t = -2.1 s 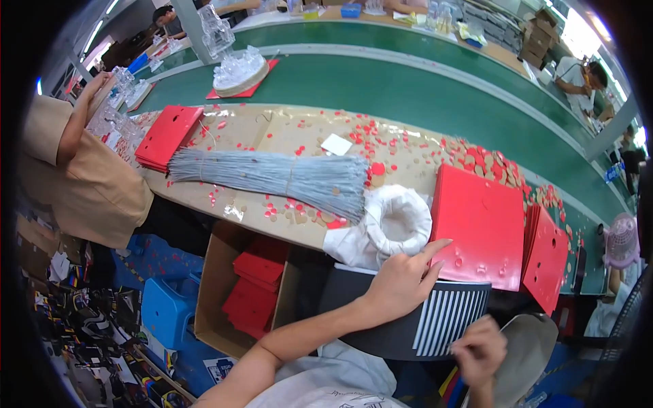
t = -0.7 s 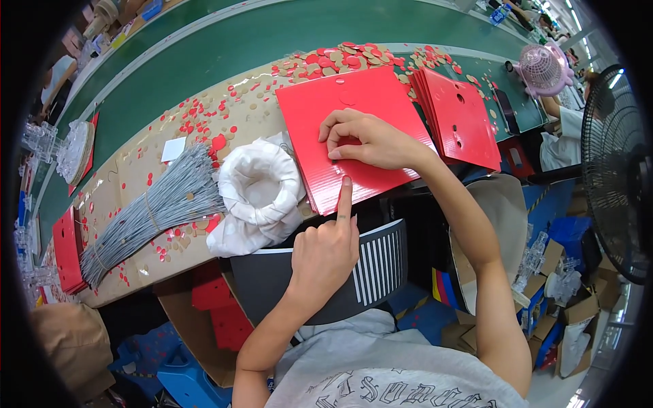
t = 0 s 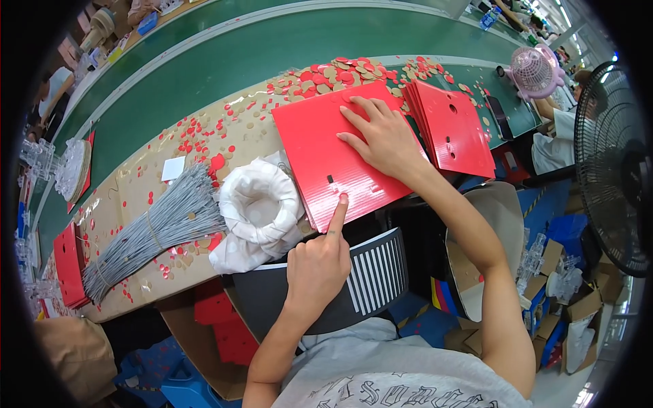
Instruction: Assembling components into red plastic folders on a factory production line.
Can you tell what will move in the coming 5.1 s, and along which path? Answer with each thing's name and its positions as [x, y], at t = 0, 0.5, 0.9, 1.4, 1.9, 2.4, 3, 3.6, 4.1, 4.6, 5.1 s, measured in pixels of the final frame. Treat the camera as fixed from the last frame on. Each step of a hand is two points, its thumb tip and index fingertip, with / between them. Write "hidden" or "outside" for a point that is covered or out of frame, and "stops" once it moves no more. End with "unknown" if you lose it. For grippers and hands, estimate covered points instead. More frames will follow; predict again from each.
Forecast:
black adhesive pad sheet: [321, 289] [320, 287] [314, 293] [316, 287] [318, 286] [316, 285] [347, 315] [358, 309] [294, 300] [255, 257] [260, 262]
red plastic sheet: [347, 153] [347, 153] [355, 152] [356, 141] [360, 142] [359, 139] [460, 100] [450, 136] [457, 129] stops
small black adhesive pad: [331, 178] [331, 178] [329, 179] [328, 173] [334, 177] [334, 176] [440, 106] [436, 143] [451, 140] stops
left hand: [337, 240]/[339, 195] [337, 240]/[341, 196] [345, 243]/[338, 198] [341, 235]/[337, 192] [346, 238]/[342, 196] [347, 236]/[343, 194] [351, 281]/[367, 258] [356, 275]/[367, 266] [271, 238]/[266, 207] [185, 216]/[180, 197] [189, 219]/[181, 200]
right hand: [343, 134]/[348, 108] [345, 122]/[342, 109] [341, 104]/[339, 78] [340, 94]/[342, 78] [354, 92]/[356, 73] [360, 86]/[362, 69] [465, 58]/[466, 47] [450, 104]/[452, 98] [369, 296]/[343, 281] [319, 281]/[295, 271] [310, 290]/[307, 279]

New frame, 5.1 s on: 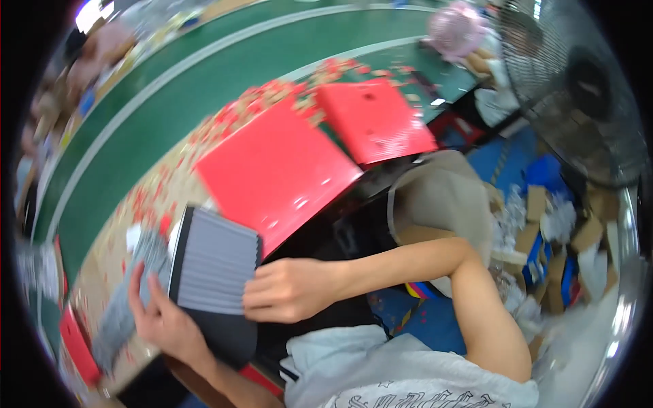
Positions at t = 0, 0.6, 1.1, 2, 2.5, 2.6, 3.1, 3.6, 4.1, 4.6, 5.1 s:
black adhesive pad sheet: [212, 301] [214, 303] [307, 335] [276, 312] [273, 311] [274, 310] [275, 308] [277, 308] [284, 311] [325, 337] [321, 335]
red plastic sheet: [276, 173] [276, 173] [276, 173] [276, 173] [276, 173] [276, 173] [281, 173] [270, 166] [269, 166] [372, 90] [387, 119]
small black adhesive pad: hidden hidden [254, 209] [258, 206] [263, 206] [263, 206] [267, 204] [260, 205] [258, 211] [346, 97] [369, 130]
left hand: [147, 278]/[138, 264] [142, 281]/[137, 265] [301, 285]/[285, 253] [287, 258]/[275, 220] [291, 260]/[277, 223] [292, 259]/[276, 221] [294, 260]/[277, 221] [291, 253]/[276, 222] [290, 253]/[279, 227] [322, 291]/[336, 266] [328, 291]/[336, 266]
right hand: [265, 316]/[259, 307] [264, 330]/[266, 324] [259, 208]/[259, 203] [262, 203]/[264, 202] [270, 156]/[263, 139] [269, 156]/[259, 141] [261, 133]/[245, 117] [255, 123]/[245, 110] [258, 113]/[252, 97] [374, 50]/[375, 38] [379, 89]/[380, 78]

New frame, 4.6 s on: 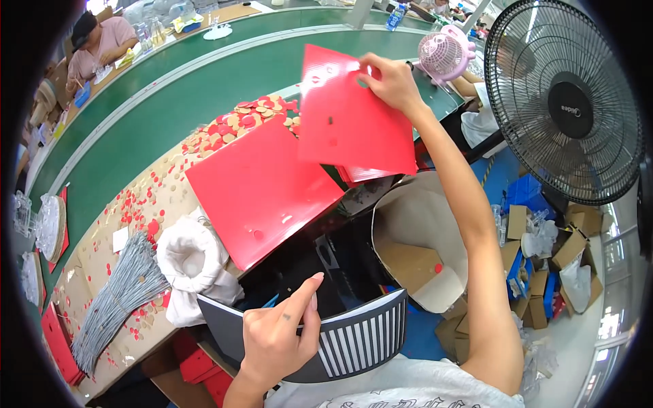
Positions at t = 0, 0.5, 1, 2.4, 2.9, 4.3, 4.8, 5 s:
black adhesive pad sheet: [306, 345] [302, 344] [301, 344] [259, 306] [258, 309] [261, 331] [270, 337] [266, 331]
red plastic sheet: [355, 114] [369, 142] [364, 142] [357, 139] stops
small black adhesive pad: [331, 120] [352, 151] [355, 154] [351, 150] stops
small black adhesive pad: hidden hidden hidden hidden hidden hidden [276, 305] [264, 275]
left hand: [304, 302]/[317, 278] [309, 302]/[317, 279] [306, 299]/[312, 277] [208, 277]/[202, 256] [237, 290]/[221, 250] [254, 299]/[223, 243] [265, 299]/[236, 246] [267, 284]/[244, 238]
right hand: [360, 75]/[361, 63] [363, 112]/[364, 101] [354, 117]/[353, 106] [257, 320]/[239, 299] [272, 303]/[250, 287] [280, 304]/[270, 297] [285, 305]/[285, 296] [269, 232]/[271, 225]

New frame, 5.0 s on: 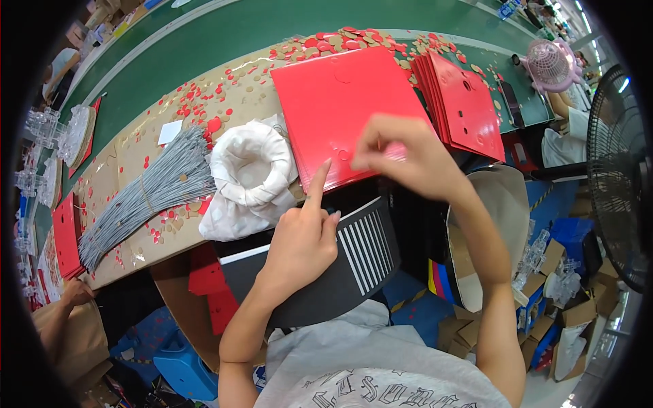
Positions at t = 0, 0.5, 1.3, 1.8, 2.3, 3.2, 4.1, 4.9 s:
black adhesive pad sheet: [311, 270] [316, 262] [307, 254] [307, 251] [309, 251] [333, 265] [315, 237] [317, 247]
red plastic sheet: [349, 116] [349, 116] [349, 116] [349, 116] [355, 116] [435, 65] [468, 105] [468, 105]
small black adhesive pad: [334, 209] [328, 136] [328, 137] [328, 137] [330, 136] [417, 72] hidden [460, 113]
left hand: [331, 219]/[324, 161] [346, 202]/[339, 158] [330, 220]/[334, 158] [334, 215]/[336, 158] [339, 210]/[337, 158] [346, 222]/[355, 199] [289, 178]/[296, 163] [294, 175]/[297, 160]
right hand: [360, 163]/[364, 157] [331, 135]/[334, 130] [353, 83]/[347, 71] [350, 75]/[344, 71] [345, 71]/[336, 54] [431, 17]/outside [396, 132]/[384, 109] [332, 226]/[332, 214]

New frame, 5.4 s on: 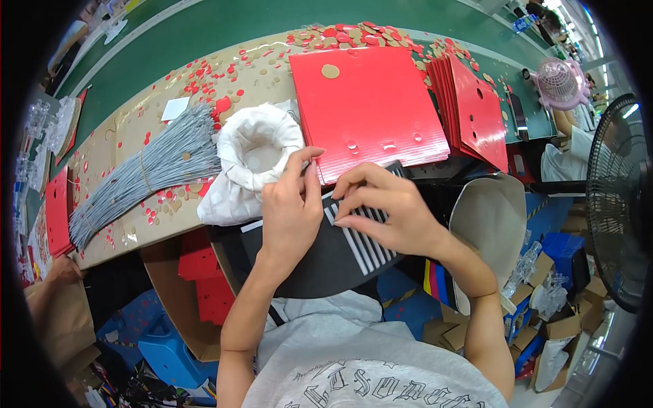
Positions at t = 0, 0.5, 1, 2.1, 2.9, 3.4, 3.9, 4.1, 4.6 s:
black adhesive pad sheet: [326, 243] [342, 271] [323, 253] [328, 243] [351, 267] [346, 269] [350, 255] [326, 233] [303, 239]
red plastic sheet: [367, 112] [367, 112] [367, 112] [367, 112] [400, 73] [492, 94] [482, 122] [488, 116] [488, 116]
small black adhesive pad: hidden [341, 125] [338, 127] [342, 127] [379, 93] hidden hidden hidden [481, 123]
left hand: [313, 170]/[317, 153] [365, 204]/[369, 160] [350, 195]/[350, 149] [346, 186]/[354, 153] [344, 210]/[348, 155] [344, 204]/[351, 162] [340, 188]/[344, 153] [302, 165]/[302, 134] [286, 158]/[279, 127]
right hand: [344, 226]/[346, 215] [345, 119]/[346, 117] [340, 127]/[343, 121] [362, 62]/[359, 52] [406, 14]/outside [496, 70]/[490, 52] [487, 90]/[484, 74] [422, 122]/[413, 97] [328, 229]/[317, 220]

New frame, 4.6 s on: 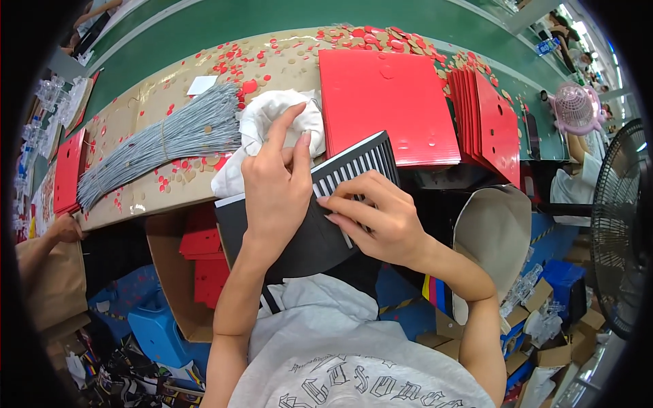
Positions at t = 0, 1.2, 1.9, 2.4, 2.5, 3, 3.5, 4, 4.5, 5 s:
black adhesive pad sheet: [311, 219] [328, 244] [327, 239] [321, 235] [329, 234] [347, 227] [329, 235] [327, 228] [325, 227] [346, 229]
red plastic sheet: [386, 107] [386, 107] [386, 107] [386, 107] [386, 107] [386, 107] [386, 107] [386, 109] [384, 104] [416, 82]
small black adhesive pad: hidden [368, 119] [360, 119] [363, 122] [363, 122] [363, 122] [363, 122] [362, 124] [353, 128] [405, 98]
left hand: [305, 139]/[302, 110] [362, 187]/[361, 143] [366, 185]/[370, 147] [355, 186]/[359, 148] [358, 185]/[364, 146] [349, 179]/[364, 149] [368, 189]/[373, 146] [370, 179]/[372, 145] [371, 181]/[372, 145] [365, 180]/[379, 155]
right hand: [336, 214]/[327, 202] [373, 119]/[373, 116] [366, 121]/[366, 115] [386, 90]/[384, 77] [392, 84]/[391, 74] [381, 80]/[383, 63] [400, 79]/[396, 64] [397, 76]/[390, 53] [408, 69]/[406, 42] [428, 38]/[436, 22]

